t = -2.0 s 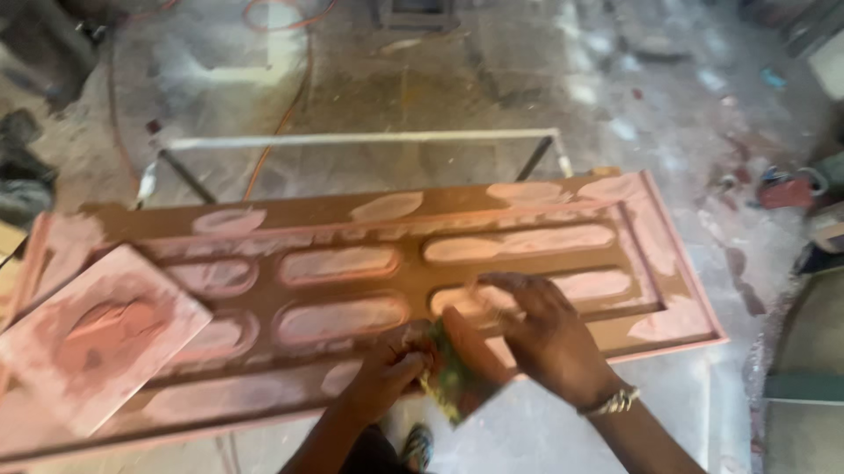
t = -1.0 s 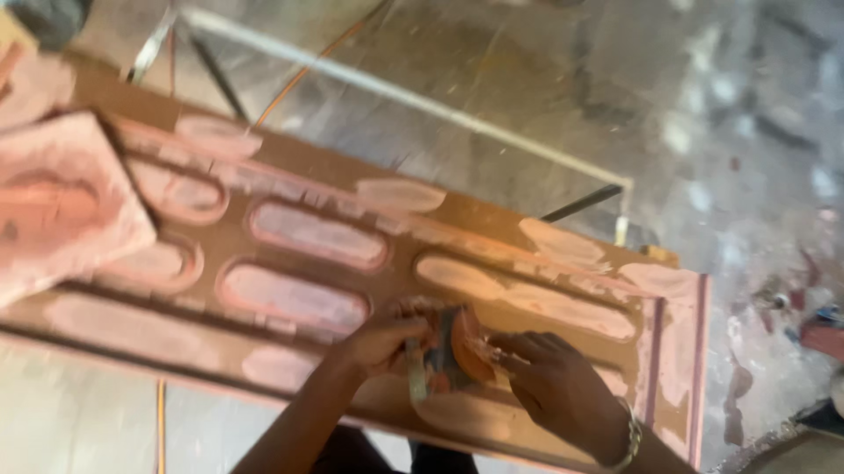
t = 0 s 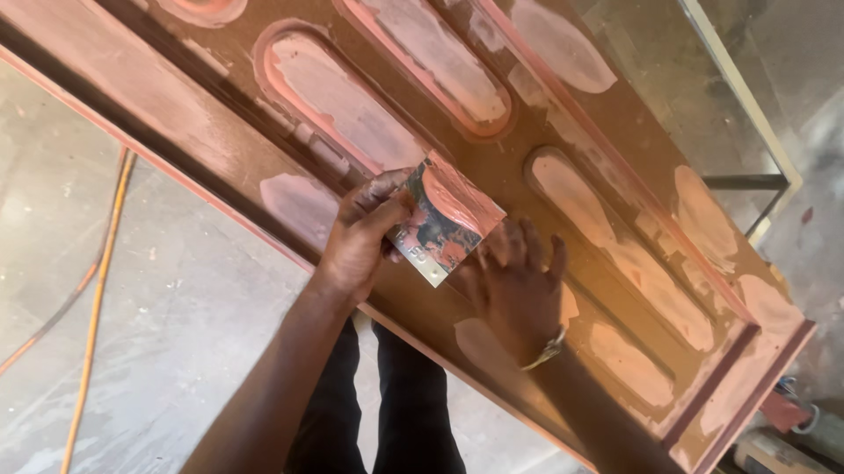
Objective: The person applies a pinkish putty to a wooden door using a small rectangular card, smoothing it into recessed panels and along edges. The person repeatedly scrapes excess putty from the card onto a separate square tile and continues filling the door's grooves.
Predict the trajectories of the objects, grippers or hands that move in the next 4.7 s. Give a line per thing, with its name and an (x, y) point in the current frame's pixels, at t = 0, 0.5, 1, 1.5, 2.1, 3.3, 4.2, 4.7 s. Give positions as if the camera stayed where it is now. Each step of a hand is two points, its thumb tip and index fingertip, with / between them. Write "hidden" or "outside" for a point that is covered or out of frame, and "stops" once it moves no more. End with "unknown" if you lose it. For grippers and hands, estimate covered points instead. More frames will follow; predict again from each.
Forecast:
small metal putty scraper card: (444, 219) (447, 222) (441, 228) (441, 226) (441, 271) (463, 348) (430, 374) (436, 285)
left hand: (406, 202)/(426, 180) (409, 199)/(428, 183) (402, 213)/(418, 203) (400, 213)/(418, 196) (393, 283)/(399, 256) (420, 348)/(433, 320) (411, 345)/(439, 326) (398, 288)/(394, 271)
right hand: (469, 266)/(490, 241) (476, 267)/(483, 259) (490, 276)/(496, 242) (485, 269)/(481, 250) (533, 234)/(525, 213) (520, 218)/(478, 205) (543, 351)/(495, 312) (579, 337)/(515, 317)

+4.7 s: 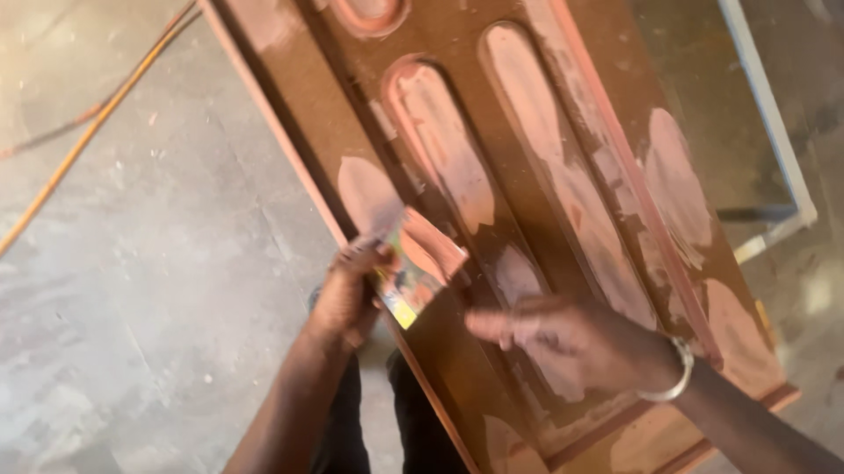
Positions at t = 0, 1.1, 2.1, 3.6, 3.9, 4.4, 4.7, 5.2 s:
small metal putty scraper card: (417, 266) (422, 295) (438, 324) (447, 373) (462, 372) (464, 369) (464, 367) (448, 375)
left hand: (385, 253)/(388, 240) (384, 270)/(403, 258) (405, 299)/(421, 286) (410, 356)/(424, 335) (425, 356)/(442, 334) (429, 354)/(445, 332) (428, 357)/(442, 332) (411, 366)/(425, 340)
right hand: (514, 340)/(471, 301) (553, 259)/(498, 222) (573, 286)/(535, 258) (546, 286)/(525, 229) (530, 245)/(508, 216) (569, 324)/(529, 295) (572, 316)/(527, 270) (580, 307)/(519, 296)

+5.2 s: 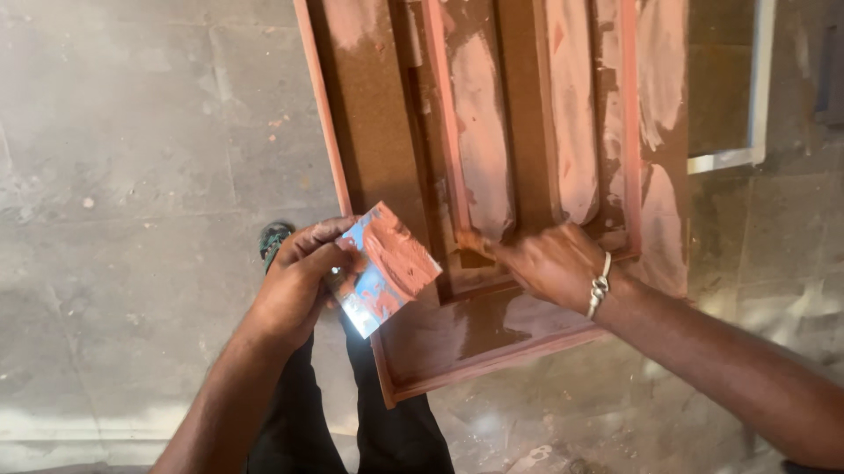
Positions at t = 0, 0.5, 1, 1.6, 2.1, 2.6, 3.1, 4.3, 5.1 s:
small metal putty scraper card: (384, 270) (447, 370) (393, 470) (252, 388) (287, 344) (316, 87) outside outside outside
left hand: (350, 248)/(372, 229) (439, 330)/(466, 316) (391, 434)/(455, 407) (259, 346)/(308, 359) (321, 312)/(339, 319) (303, 40)/(340, 52) outside outside outside
right hand: (530, 256)/(477, 229) (544, 385)/(499, 335) outside outside/(371, 432) (331, 425)/(350, 387) (372, 189)/(358, 122) outside outside outside

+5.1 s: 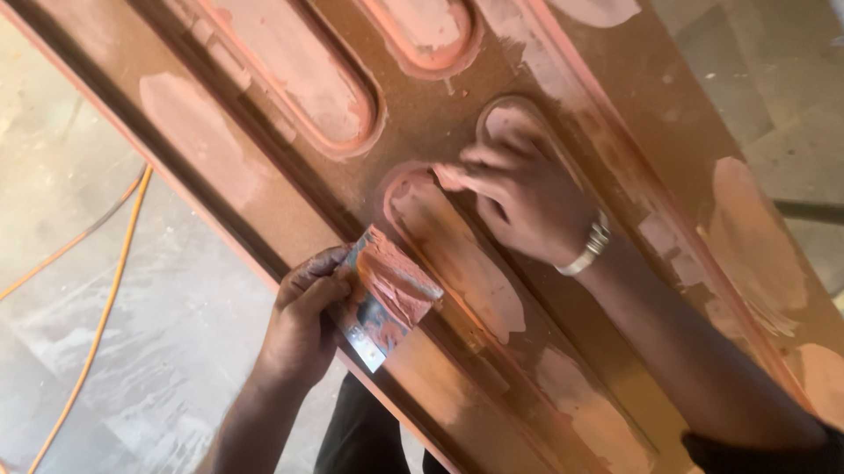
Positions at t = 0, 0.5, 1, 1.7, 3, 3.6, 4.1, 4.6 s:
small metal putty scraper card: (385, 298) (385, 308) (442, 348) (547, 371) (626, 345) (573, 359) (583, 368) (699, 399)
left hand: (340, 284)/(366, 258) (336, 301)/(357, 270) (415, 318)/(438, 305) (503, 353)/(548, 327) (571, 323)/(585, 305) (517, 364)/(519, 326) (529, 371)/(521, 328) (640, 374)/(653, 342)
right hand: (480, 198)/(447, 179) (474, 180)/(437, 177) (517, 289)/(488, 271) (716, 378)/(626, 329) (761, 388)/(715, 382) (508, 107)/(469, 128) (543, 110)/(508, 128) (763, 335)/(730, 330)

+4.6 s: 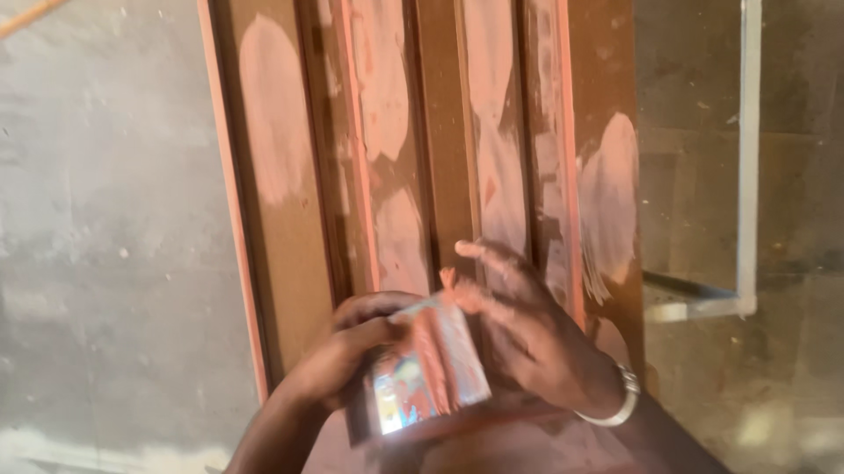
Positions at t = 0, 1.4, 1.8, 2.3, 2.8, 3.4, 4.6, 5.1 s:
small metal putty scraper card: (427, 369) (492, 428) (494, 408) (479, 412) (356, 328) (364, 338) (368, 357) (350, 358)
left hand: (399, 332)/(423, 317) (463, 384)/(508, 366) (462, 386)/(497, 389) (464, 367)/(489, 361) (325, 314)/(348, 284) (330, 326)/(349, 298) (353, 324)/(382, 317) (337, 329)/(362, 319)
right hand: (485, 328)/(459, 290) (626, 430)/(591, 419) (624, 378)/(576, 360) (565, 393)/(515, 357) (481, 270)/(443, 246) (458, 201)/(423, 175) (439, 388)/(455, 348) (416, 376)/(450, 343)

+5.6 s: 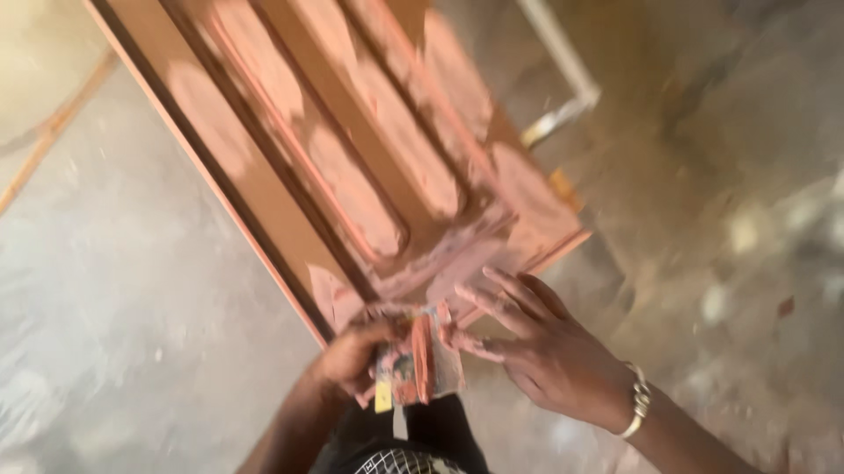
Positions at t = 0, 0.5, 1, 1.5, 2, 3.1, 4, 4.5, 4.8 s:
small metal putty scraper card: (417, 358) (382, 373) (251, 412) outside (351, 388) (375, 290) (413, 316) (362, 254) (301, 220)
left hand: (401, 338)/(427, 332) (345, 362)/(390, 337) (214, 364)/(280, 341) (261, 438)/(318, 425) (337, 350)/(366, 340) (375, 258)/(395, 262) (410, 286)/(434, 291) (359, 230)/(392, 231) (296, 196)/(319, 183)
right hand: (506, 358)/(447, 337) (507, 390)/(361, 351) (265, 465)/(214, 337) outside outside/(388, 450) (432, 291)/(445, 255) (438, 335)/(453, 276) (410, 266)/(408, 224) (306, 199)/(300, 148)

